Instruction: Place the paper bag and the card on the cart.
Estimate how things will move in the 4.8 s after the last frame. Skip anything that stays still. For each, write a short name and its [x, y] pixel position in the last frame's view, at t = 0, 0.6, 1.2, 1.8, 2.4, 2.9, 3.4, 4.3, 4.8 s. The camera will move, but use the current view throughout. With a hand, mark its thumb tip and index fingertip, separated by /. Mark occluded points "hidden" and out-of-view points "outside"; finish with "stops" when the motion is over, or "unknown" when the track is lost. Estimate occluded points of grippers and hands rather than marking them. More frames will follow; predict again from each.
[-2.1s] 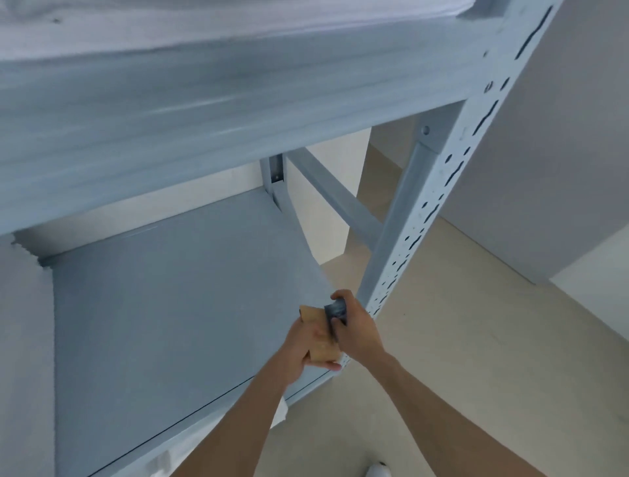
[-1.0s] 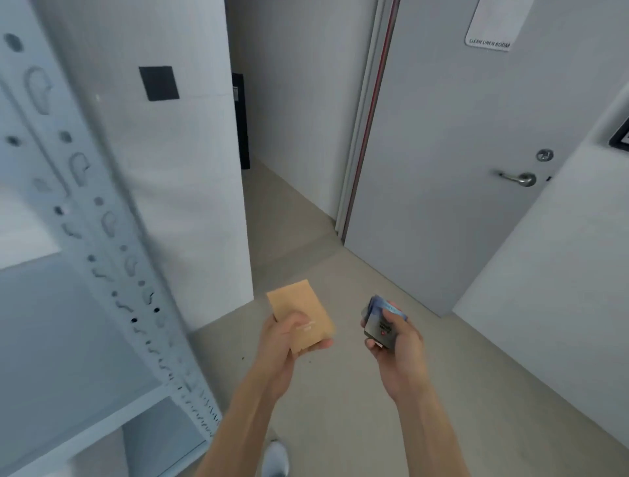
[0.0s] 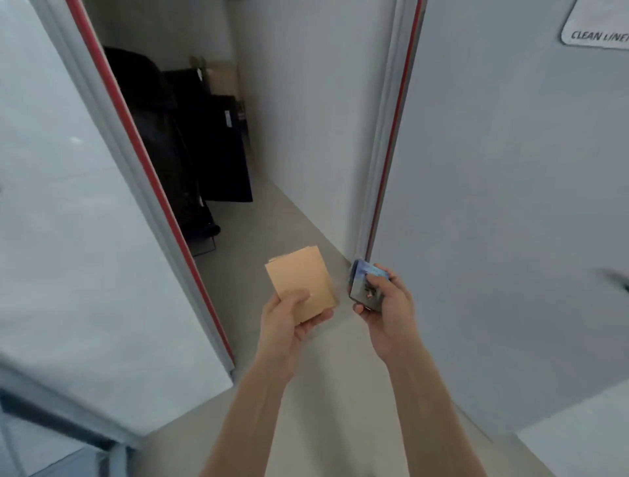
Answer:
stack of brown paper bags: [301, 284] [320, 188] [281, 129] [237, 93] [230, 70] [229, 63] [212, 59] [155, 54] [136, 46]
stack of blue-grey cards: [369, 286] [354, 189] [302, 129] [252, 92] [250, 71] [241, 64] [220, 61] [157, 51] [135, 44]
left hand: [310, 295]/[312, 286] [325, 189]/[327, 184] [286, 129]/[285, 127] [243, 91]/[242, 94] [235, 71]/[231, 69] [233, 64]/[228, 59] [215, 60]/[211, 57] [155, 52]/[150, 51] [137, 44]/[132, 44]
right hand: [362, 279]/[367, 269] [351, 182]/[350, 177] [301, 126]/[300, 123] [251, 90]/[249, 88] [249, 69]/[247, 67] [240, 63]/[239, 61] [219, 63]/[217, 58] [153, 52]/[149, 48] [129, 46]/[124, 41]

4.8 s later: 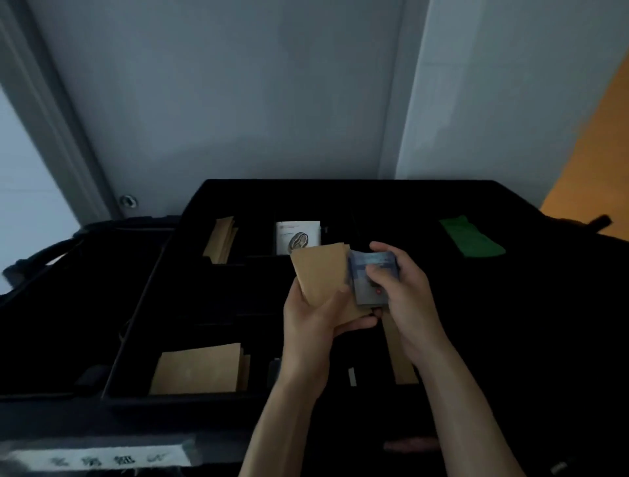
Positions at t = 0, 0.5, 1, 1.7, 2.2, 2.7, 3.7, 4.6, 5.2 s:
stack of brown paper bags: [327, 282] [296, 266] [259, 286] [271, 309] [258, 324] [270, 326] [299, 282] [310, 265] [310, 286]
stack of blue-grey cards: [374, 278] [343, 262] [307, 354] [291, 375] [295, 373] [300, 371] [289, 376] stops
left hand: [347, 284]/[339, 267] [321, 268]/[312, 253] [271, 285]/[266, 274] [277, 319]/[282, 303] [264, 332]/[271, 317] [270, 336]/[280, 318] [301, 292]/[303, 277] [295, 265]/[293, 246] [297, 282]/[294, 264]
right hand: [368, 263]/[369, 243] [333, 254]/[337, 231] [300, 342]/[290, 331] [291, 363]/[292, 354] [293, 355]/[287, 344] [292, 363]/[289, 355] [312, 261]/[311, 257] [331, 267]/[330, 242] [321, 309]/[320, 264]

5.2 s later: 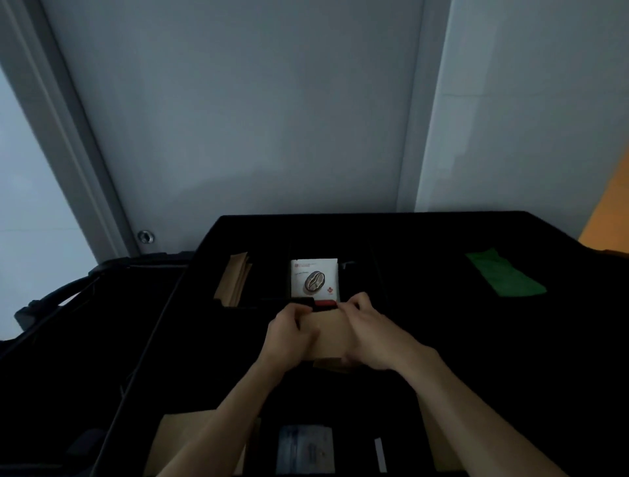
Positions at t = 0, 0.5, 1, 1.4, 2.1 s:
stack of brown paper bags: [327, 333] [342, 352] [339, 341] stops
left hand: [313, 329]/[309, 308] [335, 368]/[334, 351] [333, 341]/[329, 330] [331, 348]/[334, 339] [338, 344]/[331, 340]
right hand: [340, 361]/[337, 308] [342, 346]/[351, 328] [354, 357]/[354, 323] [353, 345]/[353, 332] [352, 353]/[347, 331]

